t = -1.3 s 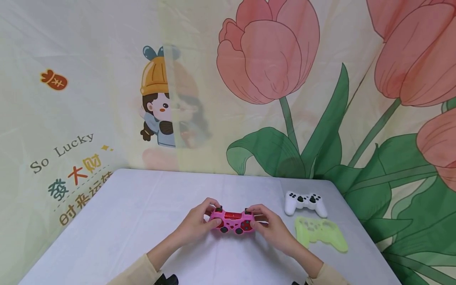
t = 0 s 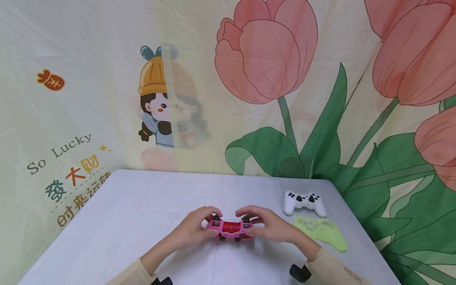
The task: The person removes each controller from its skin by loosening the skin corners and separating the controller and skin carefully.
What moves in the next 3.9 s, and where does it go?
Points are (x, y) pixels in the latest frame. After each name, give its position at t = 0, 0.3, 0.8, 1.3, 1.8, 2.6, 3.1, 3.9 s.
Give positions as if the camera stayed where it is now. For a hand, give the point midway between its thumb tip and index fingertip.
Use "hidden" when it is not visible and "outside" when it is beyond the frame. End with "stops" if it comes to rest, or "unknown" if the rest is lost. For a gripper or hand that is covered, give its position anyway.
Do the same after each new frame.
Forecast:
right hand: (239, 223) (237, 226) (238, 227) (241, 228) (244, 222) (244, 226) (242, 220) (251, 218)

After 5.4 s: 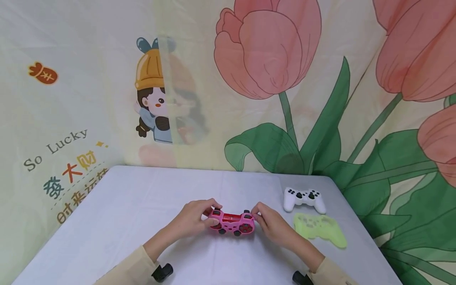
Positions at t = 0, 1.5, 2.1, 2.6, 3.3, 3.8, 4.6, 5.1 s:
right hand: (251, 218) (250, 219) (248, 213) (240, 219) (240, 222) (241, 222) (243, 221) (245, 221)

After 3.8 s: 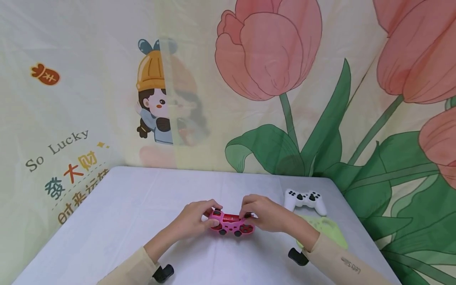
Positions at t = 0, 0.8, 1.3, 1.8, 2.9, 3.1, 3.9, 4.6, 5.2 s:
right hand: (241, 223) (243, 222) (245, 222) (250, 222) (255, 221) (255, 221) (252, 222) (255, 224) (257, 232)

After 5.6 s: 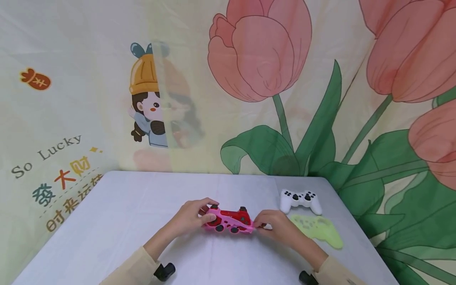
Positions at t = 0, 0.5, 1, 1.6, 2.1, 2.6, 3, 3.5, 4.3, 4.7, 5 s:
red game controller: (231, 216) (230, 216) (228, 215) (229, 215) (228, 216) (228, 217) (228, 218) (228, 220) (229, 223) stops
pink silicone controller skin: (228, 223) (228, 223) (226, 223) (227, 223) (227, 224) (227, 225) (227, 226) (227, 228) (227, 231) stops
left hand: (215, 213) (216, 212) (215, 213) (215, 213) (215, 214) (216, 215) (220, 216) (219, 223) stops
right hand: (253, 230) (251, 219) (236, 214) (234, 215) (235, 216) (235, 218) (235, 219) (235, 223) (236, 224) (236, 226) (237, 228)

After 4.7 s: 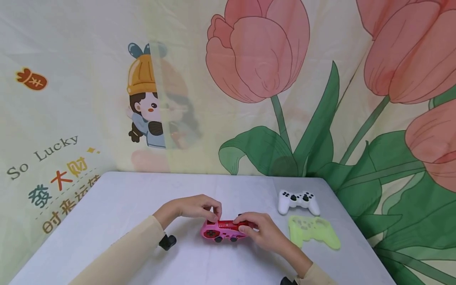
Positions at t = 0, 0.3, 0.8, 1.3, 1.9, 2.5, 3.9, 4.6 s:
left hand: (215, 221) (215, 223) (213, 223) (213, 223) (212, 223) (210, 221) (204, 222) (204, 220)

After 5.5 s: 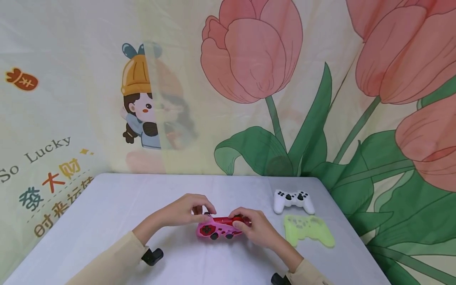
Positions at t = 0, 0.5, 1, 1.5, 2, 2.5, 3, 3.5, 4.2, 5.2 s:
left hand: (211, 219) (211, 224) (210, 223) (212, 224) (208, 221) (201, 225) stops

